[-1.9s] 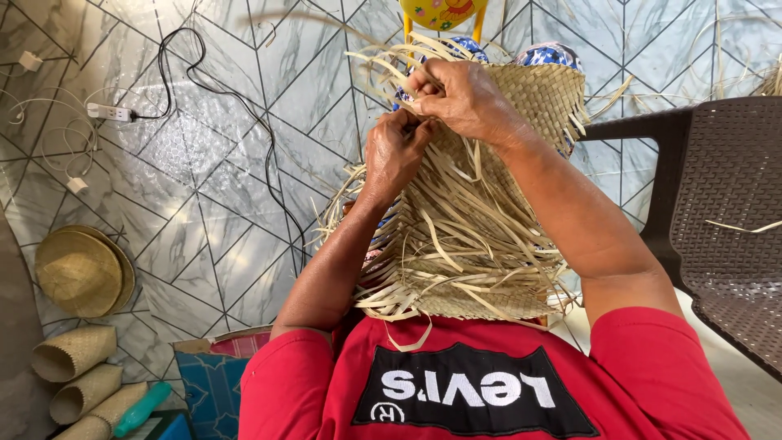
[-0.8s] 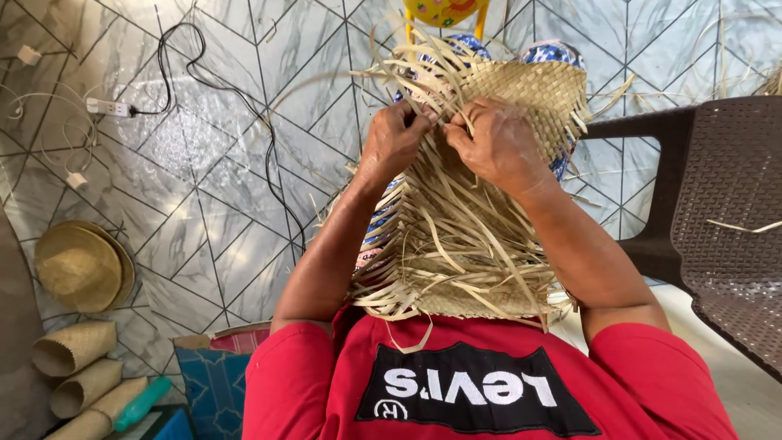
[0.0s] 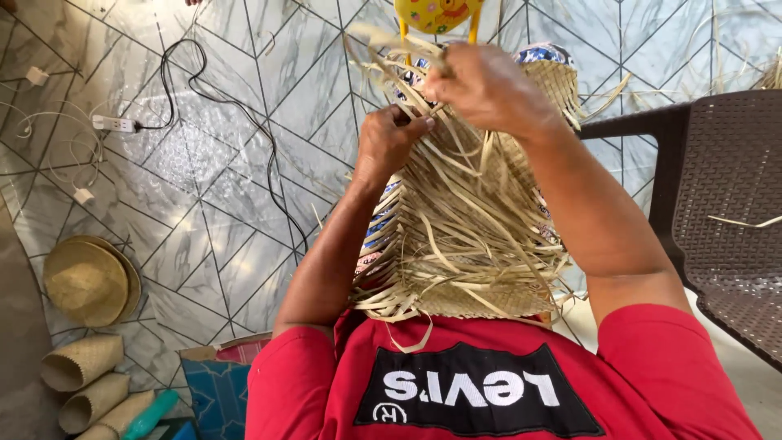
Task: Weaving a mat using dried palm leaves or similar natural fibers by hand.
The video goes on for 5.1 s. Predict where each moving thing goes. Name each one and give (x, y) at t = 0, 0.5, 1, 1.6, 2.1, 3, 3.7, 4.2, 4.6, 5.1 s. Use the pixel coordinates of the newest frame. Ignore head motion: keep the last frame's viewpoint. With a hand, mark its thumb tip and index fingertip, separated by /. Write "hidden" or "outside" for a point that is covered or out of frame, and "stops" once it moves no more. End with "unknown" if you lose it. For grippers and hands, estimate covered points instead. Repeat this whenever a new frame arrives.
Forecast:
left hand: (427, 125)/(412, 137) (431, 118)/(424, 123) (428, 109)/(418, 134) (435, 107)/(427, 125) (431, 102)/(426, 110) (437, 113)/(432, 112) (430, 96)/(421, 107) (435, 98)/(437, 99) (441, 108)/(425, 117) (442, 101)/(428, 85)
right hand: (427, 81)/(448, 86) (405, 77)/(426, 79) (402, 83)/(419, 79) (438, 152)/(450, 139) (438, 124)/(457, 123) (439, 78)/(459, 75) (437, 124)/(456, 114) (473, 102)/(479, 103) (435, 72)/(437, 82) (450, 80)/(463, 71)

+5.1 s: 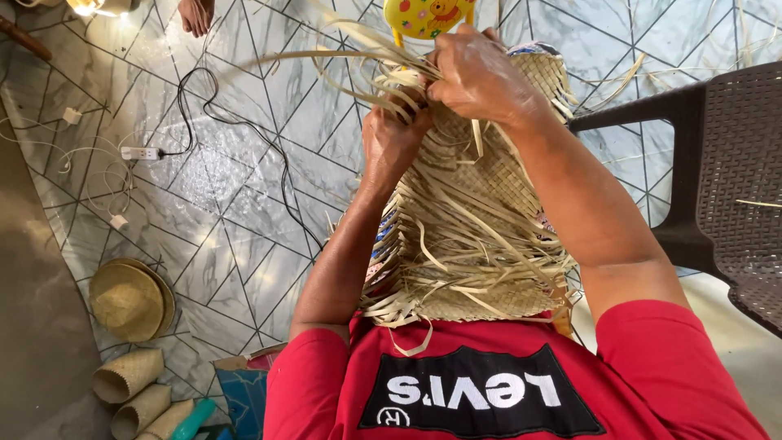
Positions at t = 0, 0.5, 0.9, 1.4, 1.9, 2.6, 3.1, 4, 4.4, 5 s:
partly woven palm leaf mat: (464, 198) (465, 201) (461, 201) (453, 210) (459, 215) (462, 214) (478, 213) (460, 215) stops
left hand: (428, 113)/(414, 100) (421, 109)/(410, 114) (428, 107)/(406, 102) (433, 120)/(413, 114) (435, 120)/(422, 112) (227, 30)/(243, 45) (248, 114)/(297, 130) (401, 171)/(397, 171) stops
right hand: (436, 93)/(448, 82) (449, 130)/(458, 114) (520, 97)/(560, 29) (412, 179)/(441, 133) (414, 179)/(442, 125) (446, 206)/(457, 161) (600, 237)/(599, 184) (494, 92)/(476, 87) (483, 95)/(481, 86) (460, 93)/(475, 97)

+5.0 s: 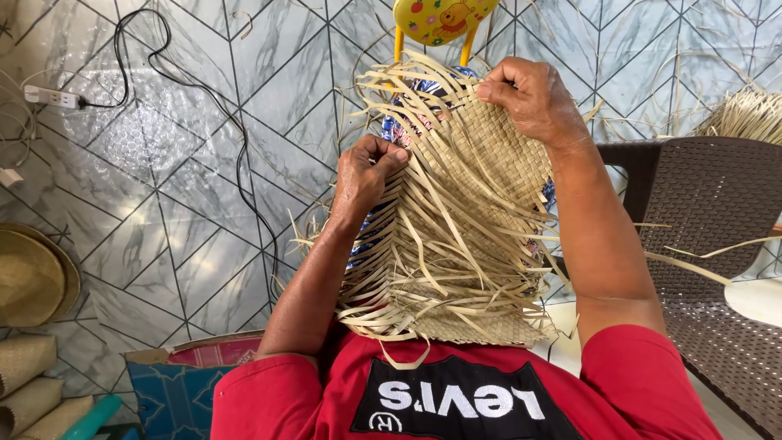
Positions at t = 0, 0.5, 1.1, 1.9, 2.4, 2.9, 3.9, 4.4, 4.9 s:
left hand: (403, 154)/(397, 161) (404, 152)/(398, 157) (399, 107)/(409, 119) (445, 117)/(420, 108) (446, 110)/(405, 111) (120, 221)/(61, 160) (440, 103)/(433, 93) (452, 105)/(445, 92) (422, 131)/(415, 133)
right hand: (478, 91)/(491, 98) (475, 92)/(491, 98) (458, 96)/(450, 107) (453, 106)/(465, 108) (402, 290)/(391, 302) (485, 71)/(498, 82) (486, 85)/(492, 86) (518, 68)/(494, 78) (493, 79)/(497, 88)

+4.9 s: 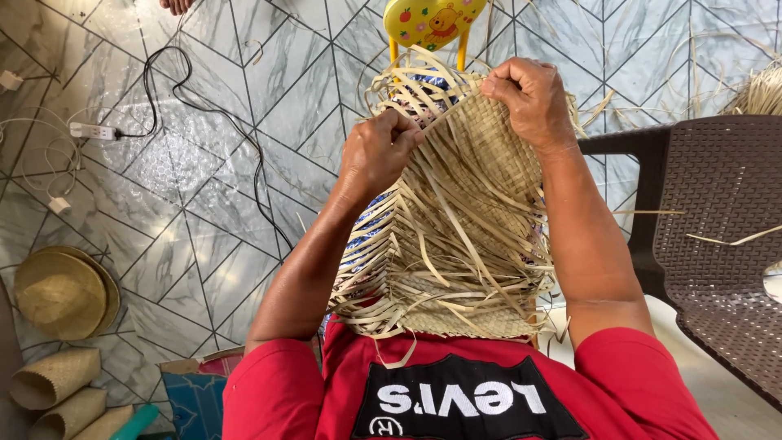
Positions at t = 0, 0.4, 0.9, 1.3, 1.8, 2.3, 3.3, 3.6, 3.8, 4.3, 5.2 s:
partly woven palm leaf mat: (456, 208) (454, 207) (454, 208) (454, 207) (456, 205) (476, 203) (509, 254) (504, 250) (505, 245) (513, 246) (509, 240)
left hand: (416, 138)/(410, 140) (410, 142)/(404, 145) (402, 145)/(397, 149) (402, 142)/(403, 141) (401, 136)/(399, 141) (419, 124)/(418, 120) (488, 172)/(487, 169) (472, 167)/(472, 163) (473, 163)/(471, 160) (481, 161)/(476, 160) (487, 154)/(481, 156)
right hand: (485, 83)/(488, 90) (483, 80)/(491, 90) (483, 85)/(488, 94) (470, 88)/(481, 97) (463, 86)/(477, 89) (597, 90)/(586, 81) (623, 201)/(632, 190) (675, 199)/(686, 187) (606, 194)/(615, 173) (539, 184)/(555, 156) (534, 153)/(522, 147)

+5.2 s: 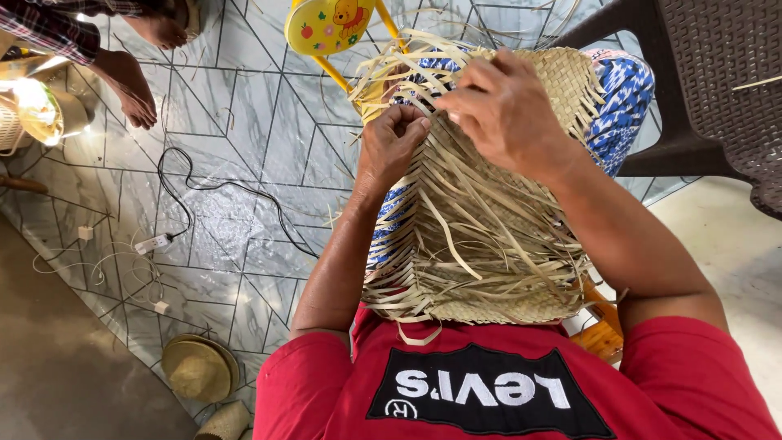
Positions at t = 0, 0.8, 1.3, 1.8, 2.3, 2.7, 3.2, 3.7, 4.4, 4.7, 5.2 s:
left hand: (426, 124)/(424, 128) (431, 116)/(427, 120) (430, 119)/(433, 118) (443, 115)/(437, 121) (430, 121)/(425, 122) (428, 115)/(425, 123) (426, 108)/(432, 108) (437, 113)/(434, 111) (426, 110)/(411, 124) (422, 103)/(420, 104) (436, 101)/(429, 99)
right hand: (458, 105)/(443, 106) (436, 144)/(441, 143) (487, 141)/(479, 133) (441, 103)/(459, 111) (442, 93)/(458, 94) (450, 113)/(463, 119) (497, 150)/(502, 157) (444, 102)/(454, 118) (419, 80)/(436, 74) (442, 114)/(463, 113) (477, 101)/(492, 98)

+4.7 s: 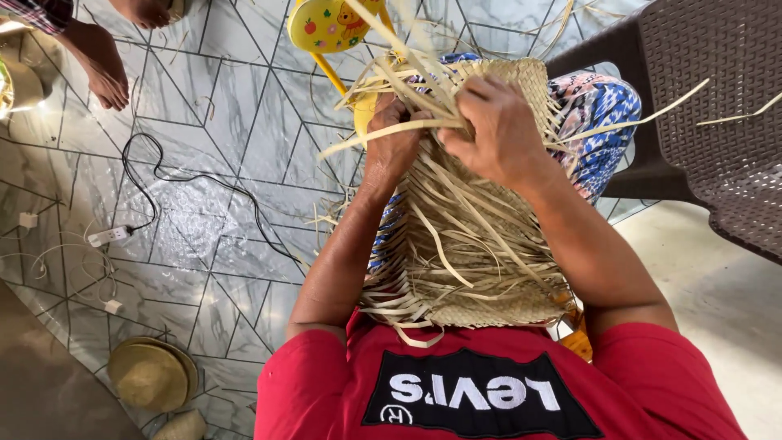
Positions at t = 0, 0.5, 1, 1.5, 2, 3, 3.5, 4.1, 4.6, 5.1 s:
left hand: (424, 115)/(421, 116) (438, 114)/(430, 112) (435, 120)/(435, 116) (436, 123)/(428, 122) (425, 105)/(420, 116) (435, 113)/(435, 112) (424, 102)/(428, 107) (441, 108)/(436, 112) (442, 109)/(438, 105) (442, 110)/(434, 112)
right hand: (445, 127)/(465, 127) (487, 116)/(501, 114) (451, 133)/(462, 142) (419, 77)/(425, 88) (452, 112)/(461, 106) (448, 90)/(452, 92) (455, 129)/(484, 133) (472, 134)/(484, 127) (454, 126)/(465, 132) (432, 72)/(434, 76)

